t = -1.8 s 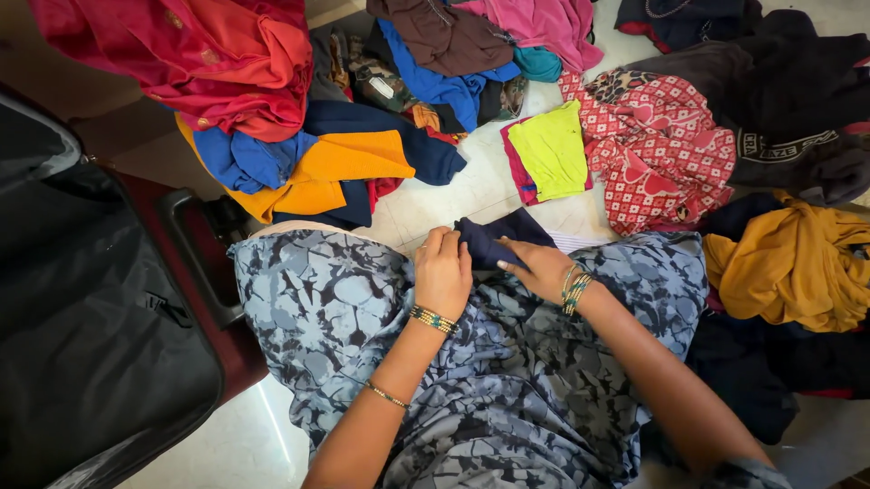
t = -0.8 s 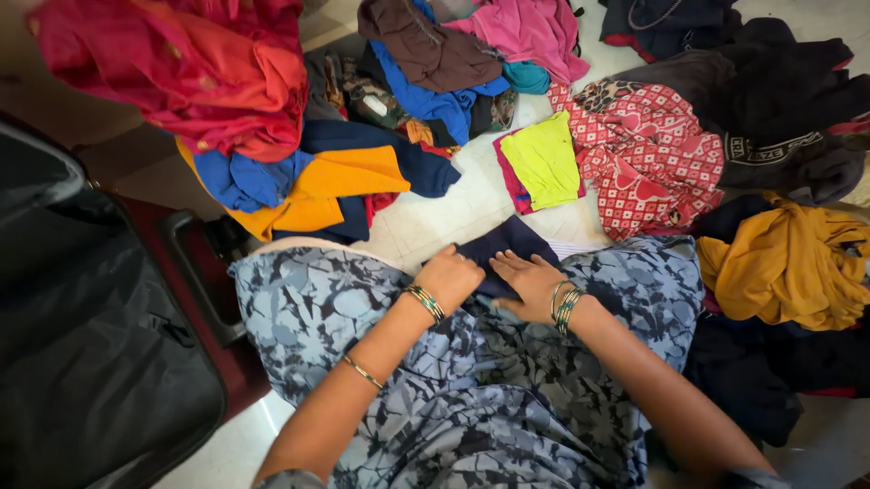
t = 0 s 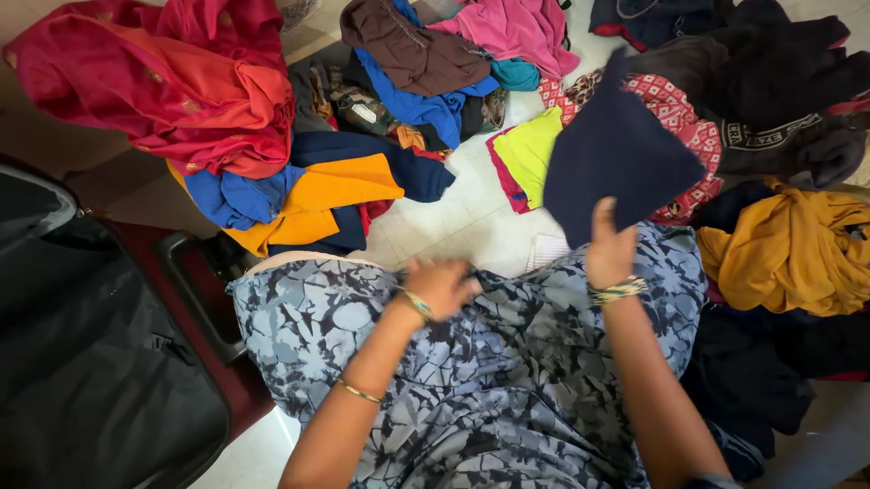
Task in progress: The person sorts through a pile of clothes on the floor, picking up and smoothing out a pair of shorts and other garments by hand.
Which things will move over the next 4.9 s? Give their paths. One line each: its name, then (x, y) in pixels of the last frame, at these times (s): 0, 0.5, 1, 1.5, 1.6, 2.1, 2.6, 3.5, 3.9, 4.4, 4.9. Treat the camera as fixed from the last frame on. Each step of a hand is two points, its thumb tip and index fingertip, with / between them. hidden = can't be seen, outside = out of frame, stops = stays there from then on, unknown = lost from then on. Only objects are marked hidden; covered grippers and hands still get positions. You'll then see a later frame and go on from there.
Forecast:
navy blue shorts: (618, 156) (457, 215) (452, 226) (445, 223) stops
brown pants with white lettering: (415, 50) (415, 50) (415, 50) (415, 50) (415, 50) (415, 50) (415, 50) (425, 36) (402, 26) (490, 179) (498, 303)
left hand: (475, 288)/(467, 265) (501, 309)/(486, 292) (518, 300)/(489, 291) (516, 298)/(493, 296) (516, 298)/(492, 297) (515, 299)/(498, 281) (512, 294)/(506, 288) (505, 342)/(526, 320) (512, 354)/(537, 314) (519, 342)/(534, 281) (475, 278)/(491, 237)
right hand: (609, 201)/(597, 186) (475, 248)/(458, 214) (478, 254)/(476, 227) (469, 213)/(479, 191) (474, 217)/(472, 199) (437, 251)/(433, 205) (425, 267)/(414, 220) (418, 66)/(421, 42) (409, 54)/(412, 24) (537, 227)/(540, 207) (562, 311)/(559, 315)

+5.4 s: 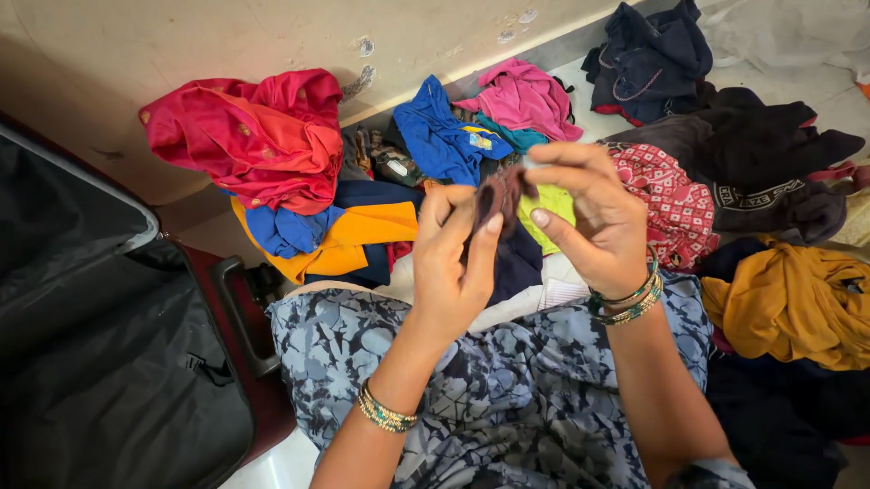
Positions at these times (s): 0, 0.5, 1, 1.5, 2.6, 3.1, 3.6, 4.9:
brown pants with white lettering: (500, 204) (472, 253) (469, 270) (473, 276) (488, 304) (496, 303) (488, 307) (495, 319)
left hand: (497, 219)/(499, 204) (503, 312)/(502, 274) (485, 295)/(490, 296) (473, 290)/(476, 291) (470, 297)/(476, 280) (500, 314)/(494, 288) (477, 299)/(477, 285) (485, 309)/(506, 305)
right hand: (536, 219)/(531, 192) (510, 305)/(508, 300) (517, 300)/(522, 300) (506, 319)/(515, 299) (527, 299)/(508, 293) (539, 300)/(528, 290) (499, 319)/(499, 303) (512, 320)/(507, 294)

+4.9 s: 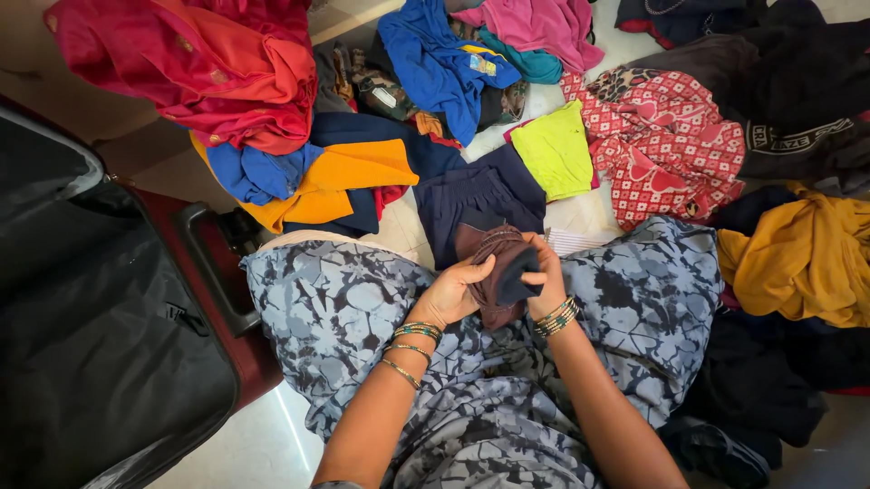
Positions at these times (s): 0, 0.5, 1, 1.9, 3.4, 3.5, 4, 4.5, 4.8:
brown pants with white lettering: (500, 269) (492, 255) (513, 249) (501, 246) (514, 252) (504, 252) (514, 252) (500, 247) (505, 250)
left hand: (489, 257)/(512, 253) (494, 244)/(504, 219) (514, 278)/(518, 226) (460, 237)/(457, 204) (498, 261)/(497, 230) (479, 248)/(486, 231) (504, 253)/(493, 236) (481, 238)/(484, 229) (487, 239)/(489, 235)
right hand: (518, 270)/(514, 241) (504, 278)/(521, 252) (535, 250)/(538, 261) (565, 244)/(603, 208) (537, 235)/(525, 226) (523, 246)/(517, 233) (536, 244)/(526, 233) (506, 254)/(508, 237) (520, 239)/(515, 231)

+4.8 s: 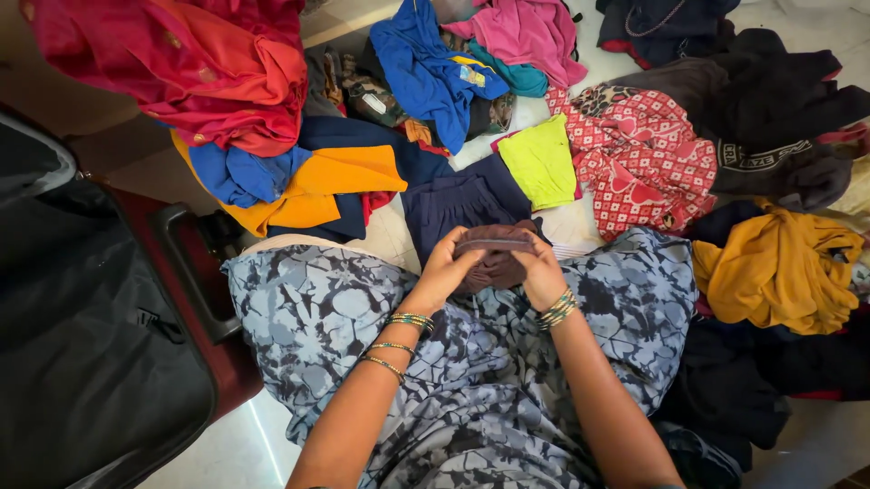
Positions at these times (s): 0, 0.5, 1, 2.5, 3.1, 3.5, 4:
brown pants with white lettering: (495, 258) (492, 256) (502, 255) (498, 249) (534, 241) (592, 193) (534, 241)
left hand: (478, 247)/(480, 243) (478, 248)/(478, 237) (496, 257)/(484, 243) (487, 240)/(502, 236) (466, 224)/(471, 211) (435, 147)/(428, 162) (539, 226)/(545, 216)
right hand: (510, 248)/(505, 240) (493, 266)/(500, 251) (526, 247)/(519, 233) (544, 247)/(543, 233) (632, 244)/(639, 237) (809, 218)/(809, 217) (561, 250)/(569, 209)

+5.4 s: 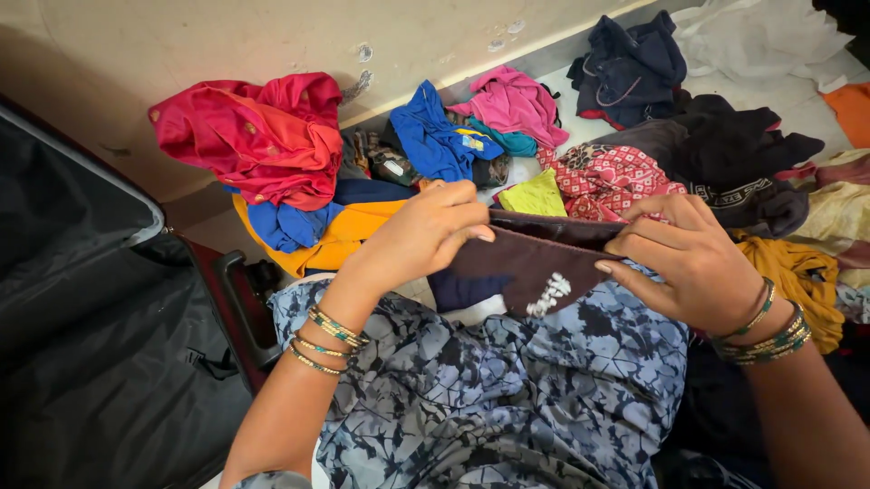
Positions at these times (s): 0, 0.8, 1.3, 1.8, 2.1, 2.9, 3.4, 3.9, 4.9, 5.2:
brown pants with white lettering: (544, 261) (516, 249) (543, 210) (524, 220) (523, 208) (494, 218) (541, 208) (521, 222) (521, 238) (500, 241)
left hand: (478, 234)/(478, 234) (476, 214)/(486, 178) (519, 247)/(517, 226) (513, 292)/(467, 236) (481, 287)/(515, 292) (450, 248)/(420, 214) (491, 262)/(485, 238) (428, 250)/(447, 232) (432, 241)/(433, 231) (417, 232)/(415, 209)
right hand: (603, 271)/(612, 255) (593, 257)/(573, 234) (543, 221)/(551, 180) (537, 207)/(549, 181) (551, 189)/(553, 160) (542, 209)/(551, 175) (568, 201)/(582, 172) (610, 228)/(604, 214) (614, 237)/(607, 225) (594, 251)/(594, 233)

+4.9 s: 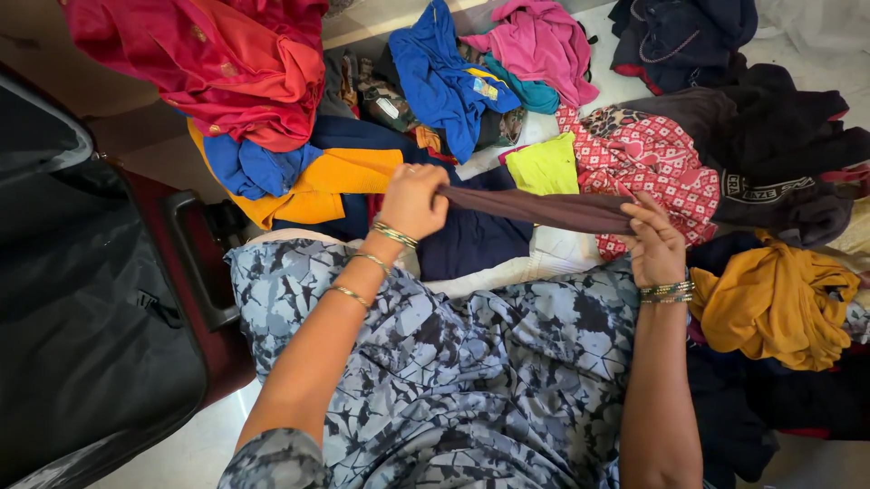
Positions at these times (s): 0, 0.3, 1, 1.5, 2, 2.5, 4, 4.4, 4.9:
brown pants with white lettering: (537, 209) (515, 211) (519, 225) (519, 227) (523, 227) (521, 225) (515, 228) (526, 231) (575, 220)
left hand: (438, 202)/(441, 191) (424, 192)/(424, 165) (438, 204)/(413, 194) (439, 200)/(429, 196) (437, 210)/(435, 177) (438, 197)/(441, 172) (427, 190)/(421, 177) (466, 210)/(475, 178) (455, 212)/(457, 201)
right hand: (639, 220)/(634, 206) (615, 233)/(617, 213) (605, 228)/(621, 225) (604, 235)/(613, 232) (612, 242)/(609, 232) (611, 242)/(610, 230) (592, 237)/(592, 213) (590, 250)/(600, 238) (679, 230)/(689, 213)

